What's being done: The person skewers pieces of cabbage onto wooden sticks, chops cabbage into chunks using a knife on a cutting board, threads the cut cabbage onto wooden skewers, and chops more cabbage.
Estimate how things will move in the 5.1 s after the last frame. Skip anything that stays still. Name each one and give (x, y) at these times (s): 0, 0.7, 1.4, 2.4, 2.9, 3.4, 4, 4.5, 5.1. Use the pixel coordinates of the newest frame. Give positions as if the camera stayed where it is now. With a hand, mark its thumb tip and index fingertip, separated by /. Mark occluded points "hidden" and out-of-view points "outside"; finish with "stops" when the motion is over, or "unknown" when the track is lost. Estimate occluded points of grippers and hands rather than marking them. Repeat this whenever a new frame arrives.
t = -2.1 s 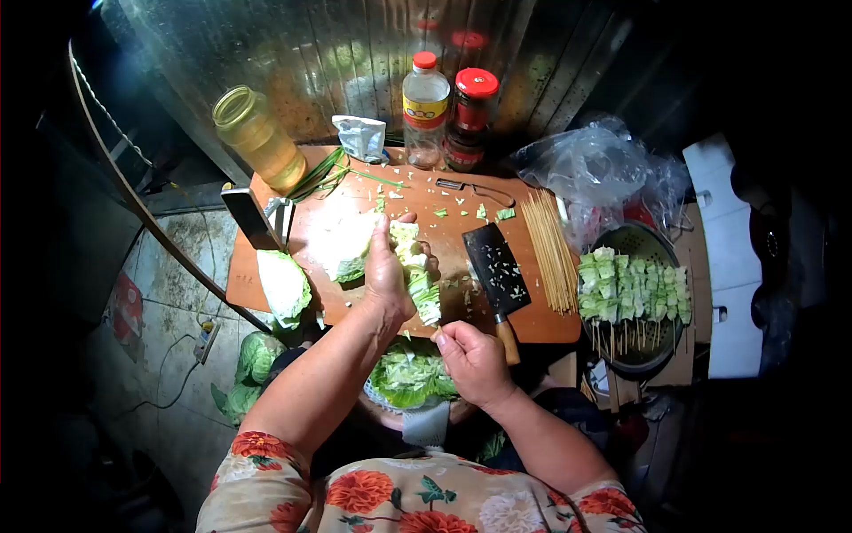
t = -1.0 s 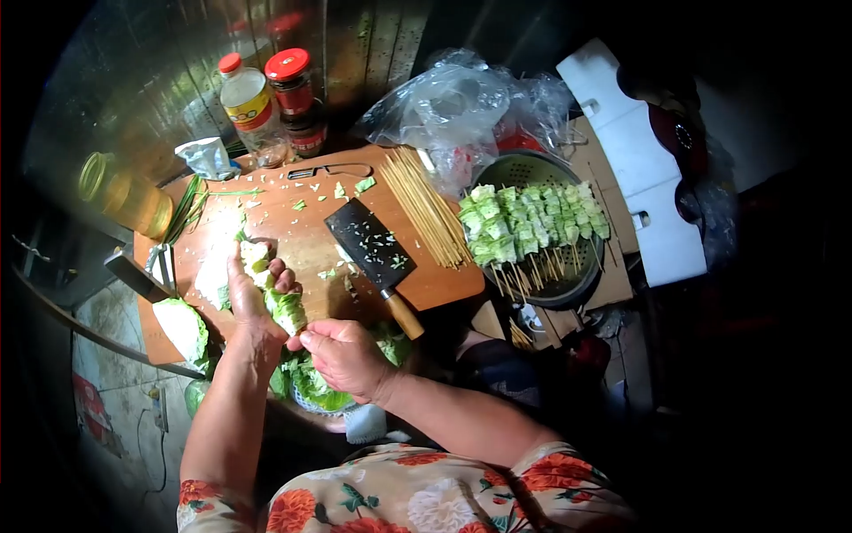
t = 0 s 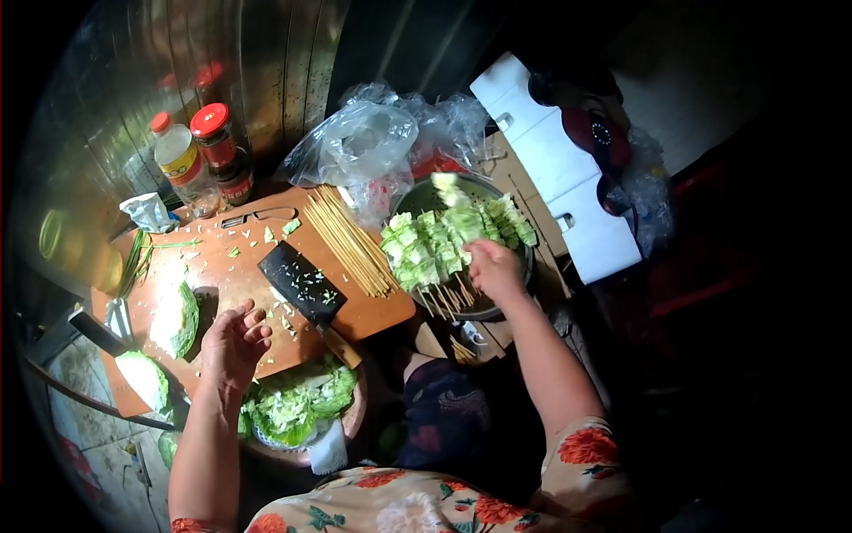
full cabbage skewer: (461, 213) (514, 223) stops
cleaver with wooden handle: (304, 285) (304, 285) (301, 287) (295, 386) (269, 310) (268, 318) (260, 315) (272, 298) (254, 333)
cabbage wedge: (174, 320) (174, 320) (174, 320) (192, 320) (238, 341) stops
left hand: (237, 305)/(248, 302) (258, 307)/(266, 309) (115, 360)/(108, 344) (181, 324)/(172, 327) (239, 341)/(207, 324) (243, 338)/(212, 325) (242, 343)/(211, 328) stops
right hand: (472, 247)/(465, 247) (515, 249)/(513, 252) (318, 347)/(326, 330) (347, 399)/(327, 383) (296, 367)/(293, 342) (293, 368)/(296, 357) (286, 360)/(294, 357) (292, 345)/(300, 342) (284, 384)/(292, 375)

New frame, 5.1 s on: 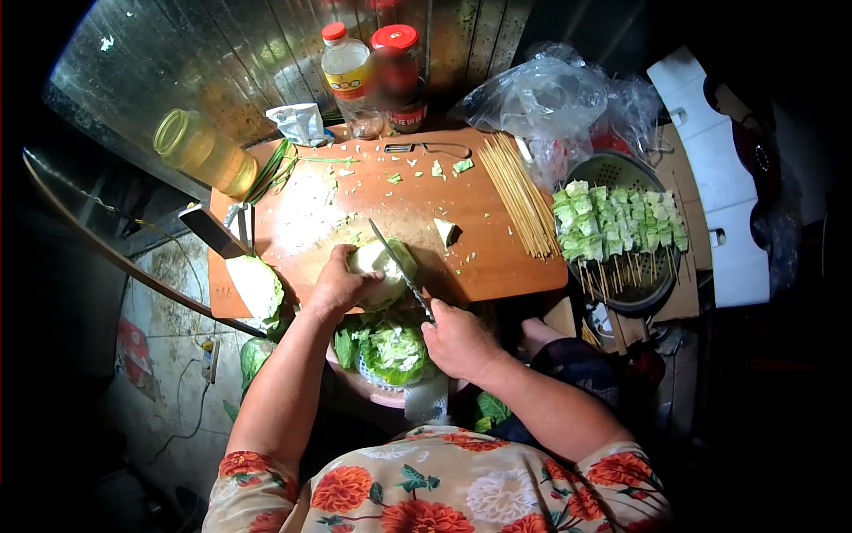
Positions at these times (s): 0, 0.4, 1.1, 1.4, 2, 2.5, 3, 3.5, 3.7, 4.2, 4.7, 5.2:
cleaver with wooden handle: (398, 264) (395, 257) (390, 226) (421, 211) (410, 260) (407, 256) (393, 262) (395, 260) (397, 260) (421, 235) (420, 222) (388, 245)
cabbage wedge: (381, 274) (379, 272) (324, 256) stops
cabbage strip: hidden hidden (394, 257) (404, 258) (403, 256) (402, 257) (403, 257) (403, 254) (403, 254) (419, 234) (425, 228) (426, 229)
left hand: (384, 277)/(355, 252) (382, 275)/(355, 251) (322, 249)/(300, 219) (387, 260)/(396, 239) (404, 268)/(396, 253) (402, 266)/(397, 253) (391, 263)/(381, 259) (394, 263)/(385, 259) (391, 266)/(384, 261) (398, 242)/(392, 238) (402, 232)/(402, 229) (312, 248)/(297, 227)
right hand: (426, 324)/(437, 316) (425, 308)/(434, 305) (417, 286)/(426, 282) (437, 278)/(446, 275) (442, 317)/(450, 307) (439, 308)/(444, 302) (429, 316)/(435, 309) (426, 311)/(433, 304) (430, 310)/(433, 308) (438, 286)/(448, 285) (436, 280)/(449, 278) (413, 305)/(424, 298)

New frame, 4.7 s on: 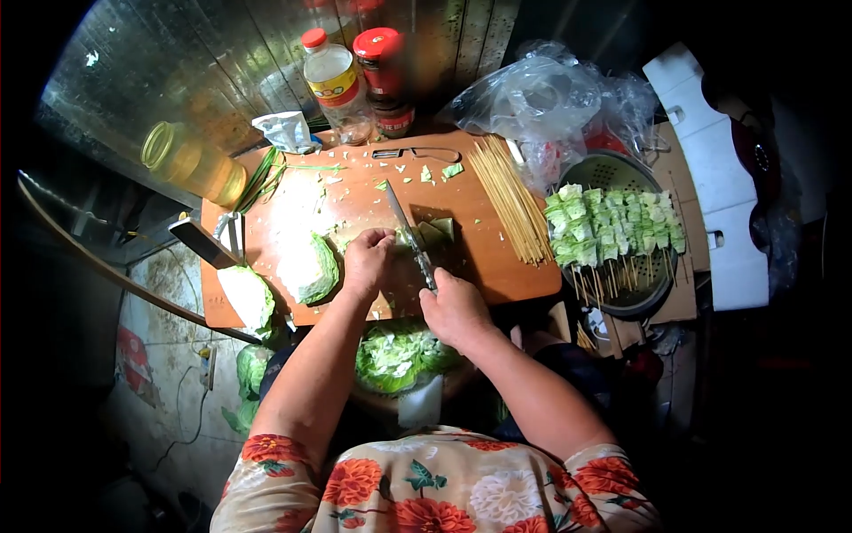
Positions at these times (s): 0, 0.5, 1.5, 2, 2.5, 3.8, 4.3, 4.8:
cleaver with wooden handle: (407, 232) (374, 256) (349, 283) (346, 277) (344, 268) (396, 264) (393, 284) (390, 271)
cabbage wedge: (310, 268) (313, 267) (350, 281) (350, 282) (348, 286) (307, 277) stops
cabbage strip: hidden hidden hidden hidden (369, 265) (388, 279) (395, 277) (395, 274)
left hand: (391, 240)/(390, 237) (301, 258)/(286, 237) (344, 270)/(338, 268) (346, 271)/(339, 272) (346, 273)/(336, 269) (385, 296)/(377, 277) (398, 294)/(387, 270) (397, 296)/(386, 278)
right hand: (424, 290)/(437, 288) (400, 317)/(411, 309) (395, 343)/(397, 321) (391, 333)/(398, 323) (390, 319)/(388, 312) (429, 329)/(442, 323) (438, 338)/(444, 325) (432, 315)/(435, 308)

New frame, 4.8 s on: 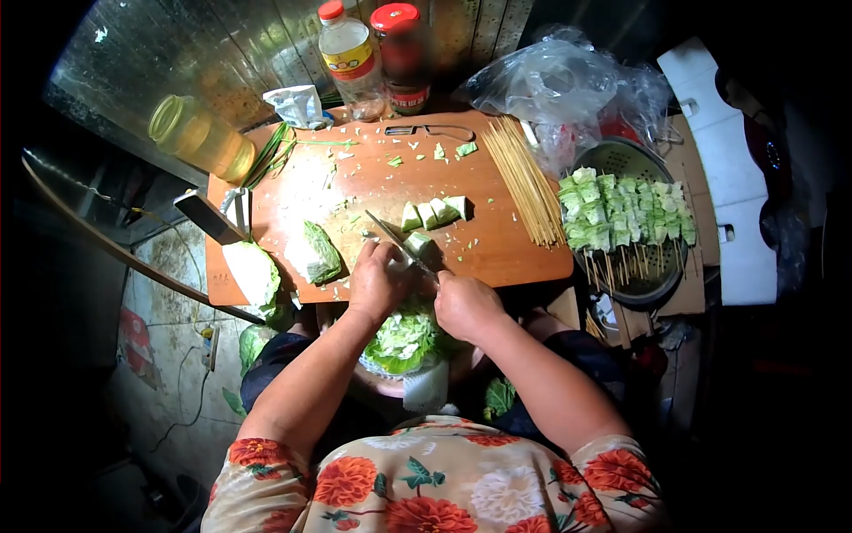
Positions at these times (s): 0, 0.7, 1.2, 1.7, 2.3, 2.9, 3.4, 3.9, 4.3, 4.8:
left hand: (408, 273)/(397, 255) (396, 264)/(387, 248) (396, 264)/(389, 249) (390, 264)/(382, 251) (379, 255)/(381, 251) (373, 256)/(376, 259) (380, 258)/(376, 252) (388, 270)/(382, 252) (369, 253)/(371, 254) (378, 266)/(375, 272)
right hand: (443, 293)/(446, 287) (435, 298)/(443, 290) (435, 301)/(442, 299) (430, 291)/(434, 291) (426, 307)/(435, 300) (431, 312)/(440, 304) (430, 313)/(439, 305) (430, 313)/(439, 304) (428, 313)/(438, 303) (417, 318)/(428, 313)

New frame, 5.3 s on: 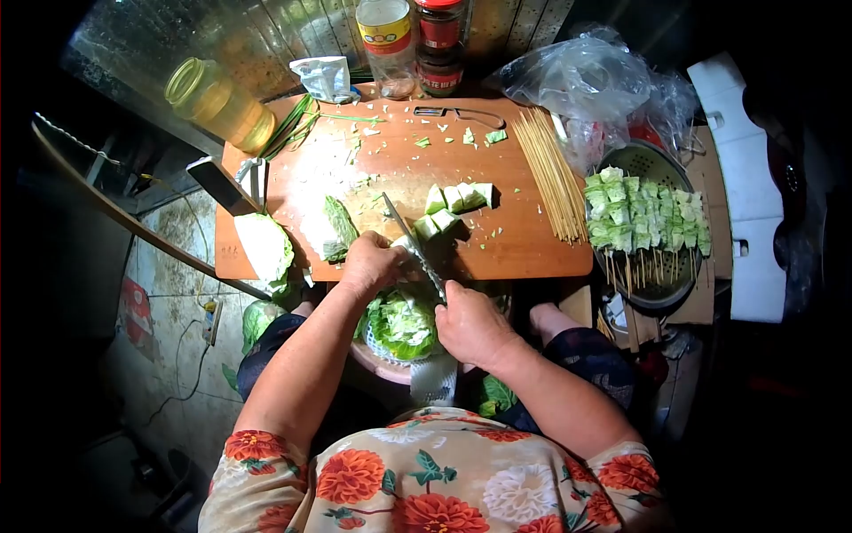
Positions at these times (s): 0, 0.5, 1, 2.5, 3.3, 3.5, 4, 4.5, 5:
cleaver with wooden handle: (411, 241) (403, 238) (405, 238) (423, 329) stops
wooden skewer: hidden hidden hidden hidden (552, 179) (475, 194) (403, 233) (406, 234) (412, 236)
leafy cabbage chunk: hidden hidden (402, 251) (403, 198) (421, 206) (386, 187) (343, 166) (346, 166) (376, 170)
left hand: (405, 253)/(391, 252) (403, 257)/(389, 252) (411, 266)/(391, 241) (411, 212)/(399, 179) (413, 208)/(421, 194) (380, 191)/(382, 178) (332, 173)/(333, 163) (342, 176)/(331, 156) (374, 184)/(366, 164)
right hand: (446, 309)/(450, 303) (433, 293)/(442, 290) (435, 292)/(443, 287) (489, 275)/(487, 272) (542, 211)/(555, 217) (498, 246)/(508, 253) (453, 298)/(467, 299) (452, 299)/(442, 288) (437, 285)/(429, 275)

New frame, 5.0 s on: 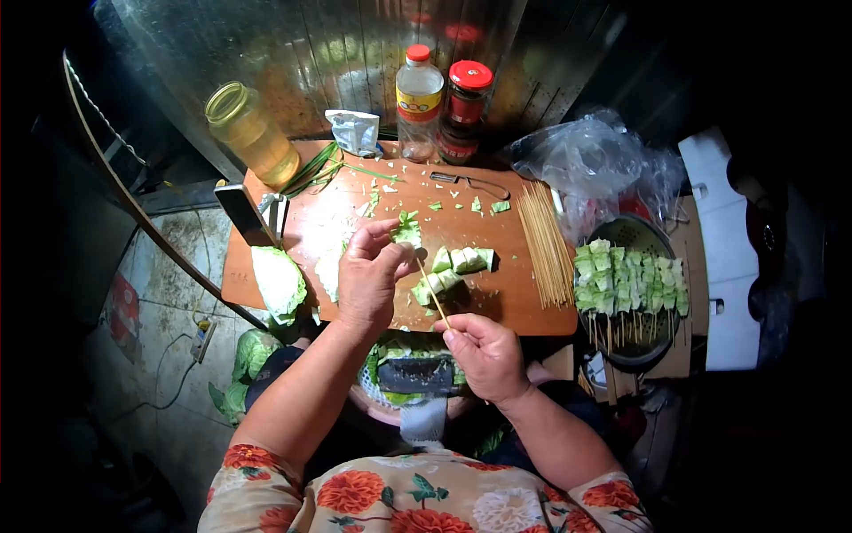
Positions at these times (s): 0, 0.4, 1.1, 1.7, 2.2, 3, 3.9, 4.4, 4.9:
wooden skewer: (431, 292) (453, 270) (475, 266) (431, 292) (423, 291) (434, 290) (469, 288) (495, 278) (497, 279)
leafy cabbage chunk: (406, 232) (457, 279) (479, 280) (442, 306) (434, 308) (444, 309) (465, 286) (495, 283) (496, 287)
pale cabbage chunk: (423, 292) (427, 289) (432, 285) (390, 234) (379, 227) (408, 244) (458, 254) (488, 253) (490, 256)
left hand: (404, 244)/(396, 224) (444, 278)/(446, 260) (441, 298)/(427, 292) (383, 235)/(382, 223) (379, 232)/(372, 212) (403, 240)/(400, 227) (428, 242)/(423, 225) (448, 277)/(441, 277) (450, 285)/(446, 287)
right hand: (449, 335)/(442, 326) (467, 308)/(463, 313) (489, 308)/(486, 309) (457, 336)/(457, 335) (451, 337)/(449, 335) (455, 333)/(453, 338) (481, 305)/(469, 312) (509, 306)/(497, 313) (509, 310)/(497, 317)

